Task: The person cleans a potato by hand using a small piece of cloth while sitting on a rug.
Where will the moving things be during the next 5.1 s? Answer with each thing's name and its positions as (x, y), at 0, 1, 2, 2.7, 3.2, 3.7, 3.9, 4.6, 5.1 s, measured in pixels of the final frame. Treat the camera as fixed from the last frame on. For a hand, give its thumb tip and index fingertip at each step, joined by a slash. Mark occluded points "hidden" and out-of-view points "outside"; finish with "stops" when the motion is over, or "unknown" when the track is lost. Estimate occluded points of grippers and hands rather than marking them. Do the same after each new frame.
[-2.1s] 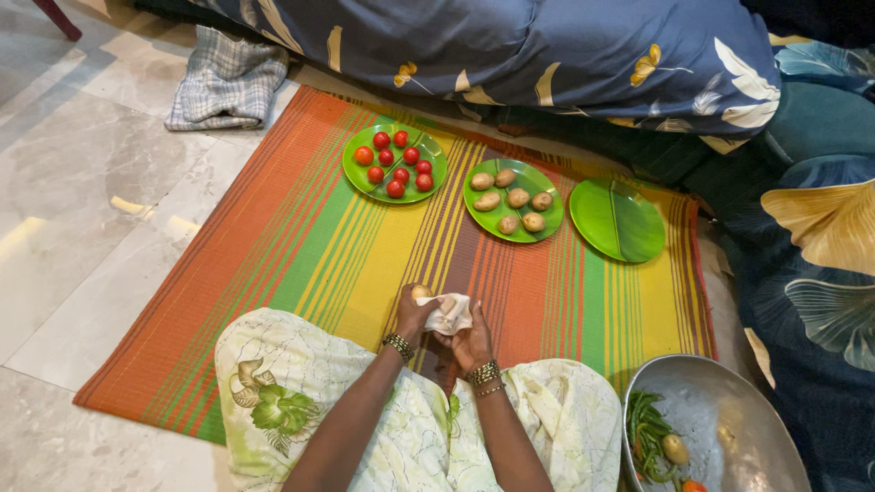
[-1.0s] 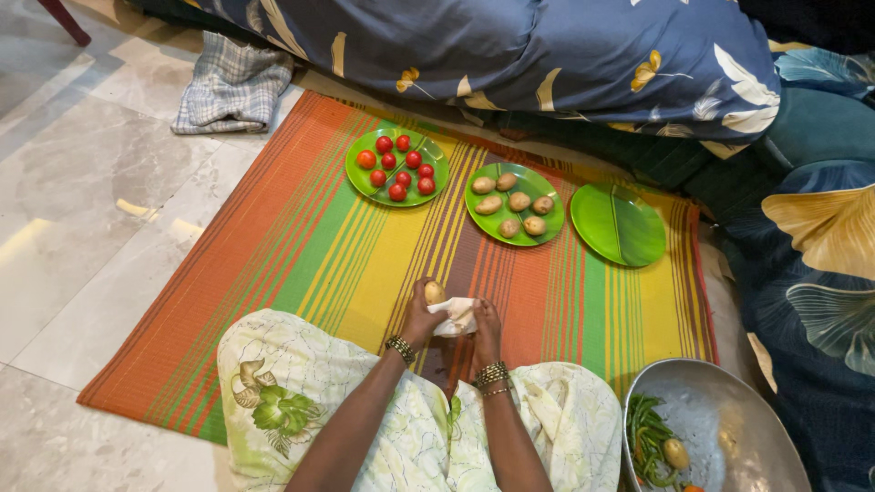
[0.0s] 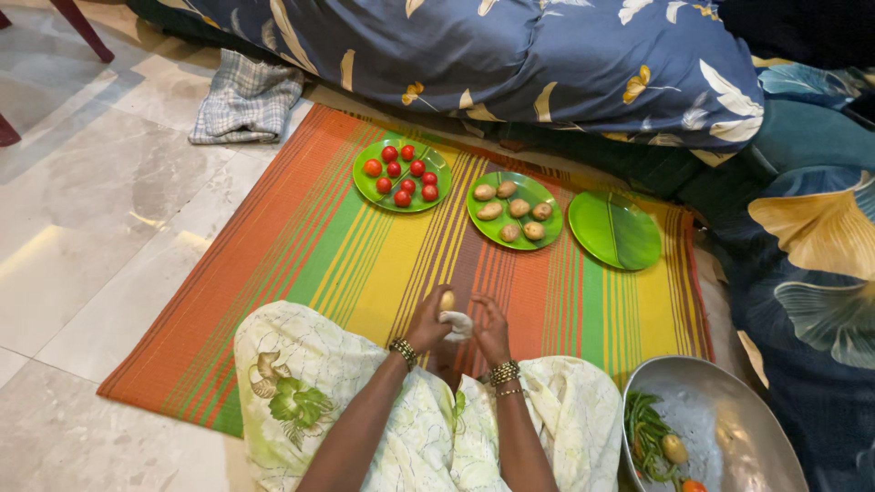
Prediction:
light brown potato: (446, 301) (477, 318) (424, 314) (446, 309) (451, 311) (434, 298) (442, 303) (435, 296) (444, 304)
small white cloth: (457, 325) hidden (480, 308) (475, 304) (457, 296) (461, 308) (467, 294) (455, 316) (456, 295)
left hand: (451, 321)/(451, 286) (485, 319)/(470, 294) (442, 312)/(428, 306) (460, 309)/(451, 301) (441, 300)/(454, 296) (425, 289)/(431, 287) (430, 290)/(439, 293) (429, 292)/(432, 282) (435, 289)/(451, 296)
right hand: (473, 320)/(472, 299) (497, 315)/(489, 309) (488, 315)/(486, 307) (475, 318)/(474, 304) (465, 311)/(459, 295) (475, 317)/(466, 304) (473, 306)/(469, 292) (459, 321)/(453, 309) (464, 309)/(454, 298)

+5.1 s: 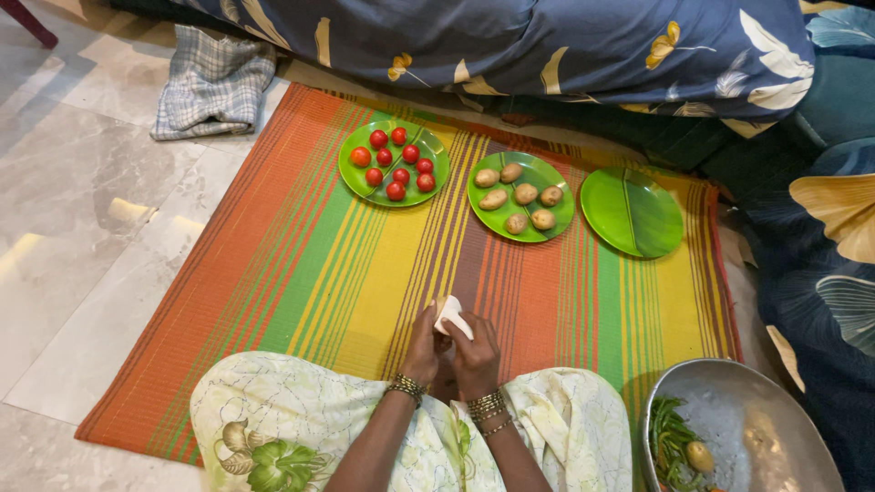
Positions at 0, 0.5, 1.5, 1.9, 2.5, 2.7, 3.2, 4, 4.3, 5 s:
small white cloth: (451, 316) (467, 319) (444, 316) (468, 319) (461, 318) (460, 319) (464, 318) (457, 323) stops
left hand: (429, 303)/(447, 309) (428, 306)/(442, 298) (421, 307)/(431, 307) (455, 320)/(453, 315) (432, 306)/(447, 315) (428, 309)/(442, 308) (434, 314)/(449, 311) (424, 310)/(436, 311) stops
right hand: (461, 331)/(450, 320) (469, 328)/(465, 306) (452, 333)/(441, 321) (469, 329)/(464, 310) (458, 330)/(457, 310) (460, 331)/(457, 311) (466, 330)/(461, 310) (457, 329)/(454, 312) stops

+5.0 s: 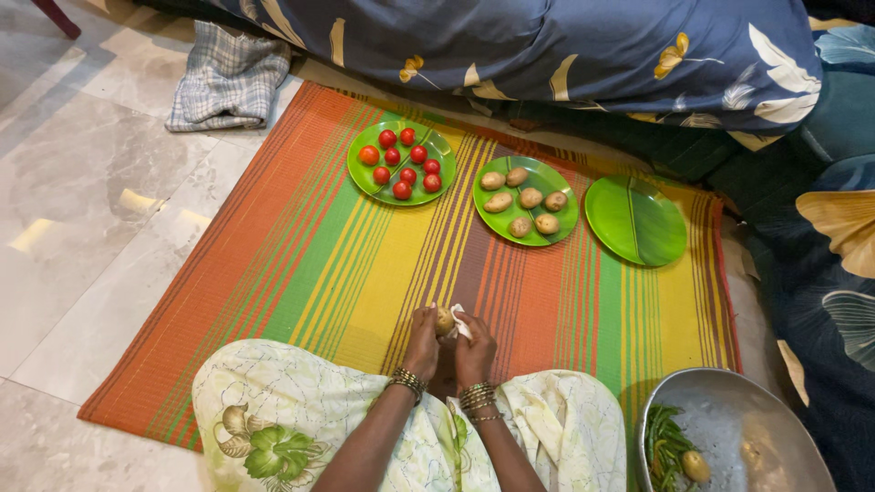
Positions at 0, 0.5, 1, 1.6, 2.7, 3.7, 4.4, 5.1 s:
light brown potato: (443, 321) (445, 325) (447, 326) (426, 334) (439, 328) (438, 325) (426, 314) (414, 302)
small white cloth: (459, 321) (456, 318) (458, 319) (434, 325) (445, 314) (446, 313) (446, 314) (465, 323)
left hand: (430, 305)/(439, 311) (433, 306)/(442, 313) (443, 312)/(443, 314) (419, 315)/(419, 318) (423, 306)/(445, 312) (428, 307)/(443, 307) (430, 309)/(448, 313) (399, 284)/(407, 287)
right hand: (460, 331)/(456, 315) (458, 332)/(457, 313) (465, 336)/(458, 312) (445, 339)/(434, 323) (451, 333)/(445, 318) (451, 332)/(447, 319) (454, 334)/(447, 321) (471, 334)/(463, 315)

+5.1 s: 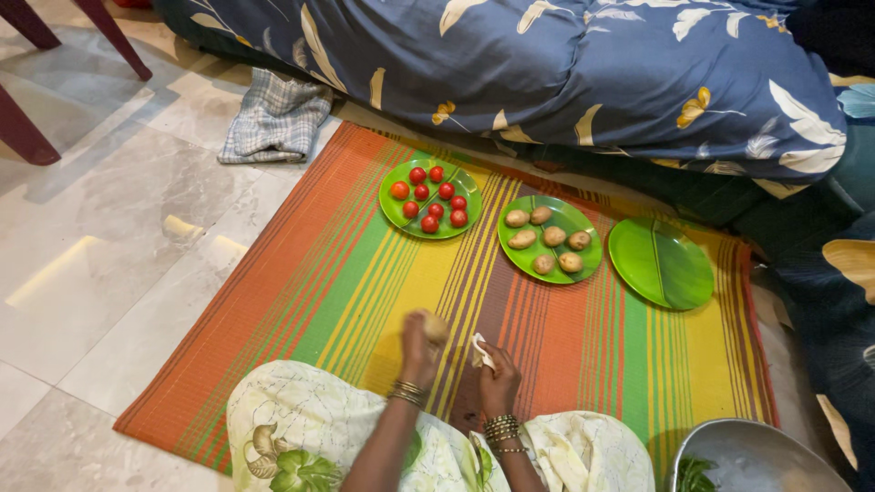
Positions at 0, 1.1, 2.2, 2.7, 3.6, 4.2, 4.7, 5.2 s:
light brown potato: (432, 328) (466, 335) (454, 334) (441, 340) (464, 345) (458, 339) (459, 334) (468, 346)
small white cloth: (481, 351) (486, 346) (472, 337) (449, 342) (480, 349) (473, 347) (479, 346) (483, 343)
left hand: (418, 310)/(426, 312) (479, 336)/(469, 326) (460, 326)/(463, 324) (436, 328)/(450, 325) (448, 324)/(468, 324) (447, 324)/(463, 322) (465, 331)/(463, 321) (460, 331)/(467, 325)
right hand: (487, 362)/(480, 343) (488, 357)/(487, 339) (479, 360)/(476, 340) (458, 361)/(451, 347) (482, 362)/(478, 341) (481, 359)/(474, 339) (482, 357)/(477, 337) (487, 359)/(481, 334)

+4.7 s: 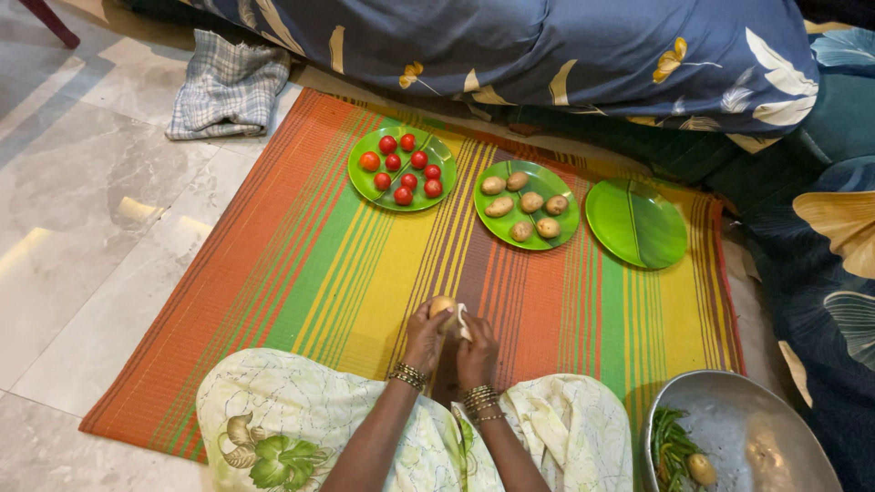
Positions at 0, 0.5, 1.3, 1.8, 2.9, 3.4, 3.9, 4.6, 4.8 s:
light brown potato: (442, 310) (451, 322) hidden hidden (464, 307) (474, 313) (469, 311) (457, 293) (456, 297)
small white cloth: (462, 321) (466, 318) (443, 319) (454, 323) (472, 313) (494, 320) (506, 313) (461, 318) (470, 321)
left hand: (447, 308)/(445, 298) (443, 308)/(449, 301) (430, 309)/(437, 313) (452, 322)/(458, 318) (464, 320)/(463, 292) (476, 318)/(474, 298) (461, 305)/(478, 303) (439, 290)/(462, 284) (438, 287)/(460, 279)
right hand: (465, 332)/(460, 313) (471, 334)/(464, 309) (448, 340)/(440, 321) (465, 332)/(455, 318) (477, 333)/(468, 319) (493, 330)/(499, 309) (514, 331)/(512, 307) (466, 342)/(459, 328) (485, 333)/(473, 324)

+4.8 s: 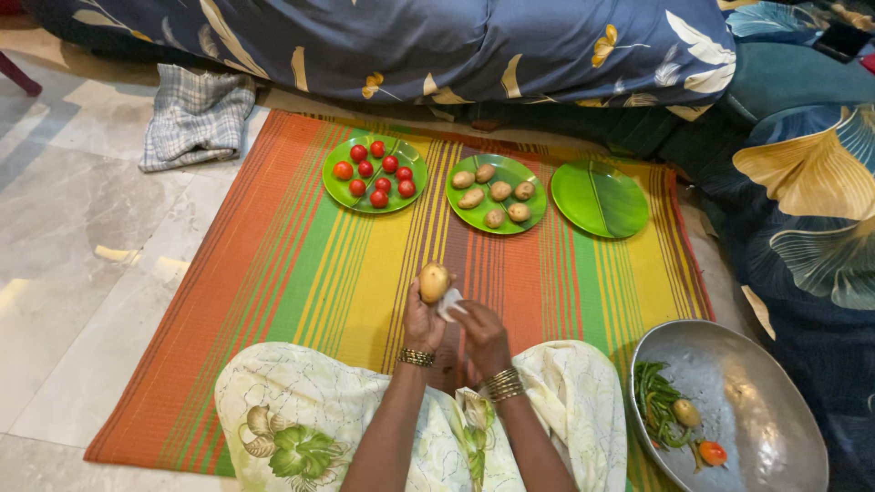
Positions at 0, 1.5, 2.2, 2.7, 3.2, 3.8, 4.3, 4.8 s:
light brown potato: (433, 283) (457, 297) (438, 293) (446, 295) stops
small white cloth: (450, 303) (501, 292) (453, 304) (484, 299) (466, 302) (473, 309) (478, 314) (474, 317)
left hand: (415, 276)/(435, 266) (467, 303)/(460, 286) (421, 289)/(445, 292) (431, 288)/(445, 287) (463, 309)/(447, 288) (468, 314)/(454, 284) (470, 315)/(454, 284) (463, 313)/(447, 287)
right hand: (465, 314)/(453, 306) (511, 305)/(506, 291) (460, 321)/(451, 307) (487, 308)/(492, 291) (465, 313)/(466, 296) (478, 314)/(475, 301) (484, 315)/(480, 306) (482, 314)/(479, 309)

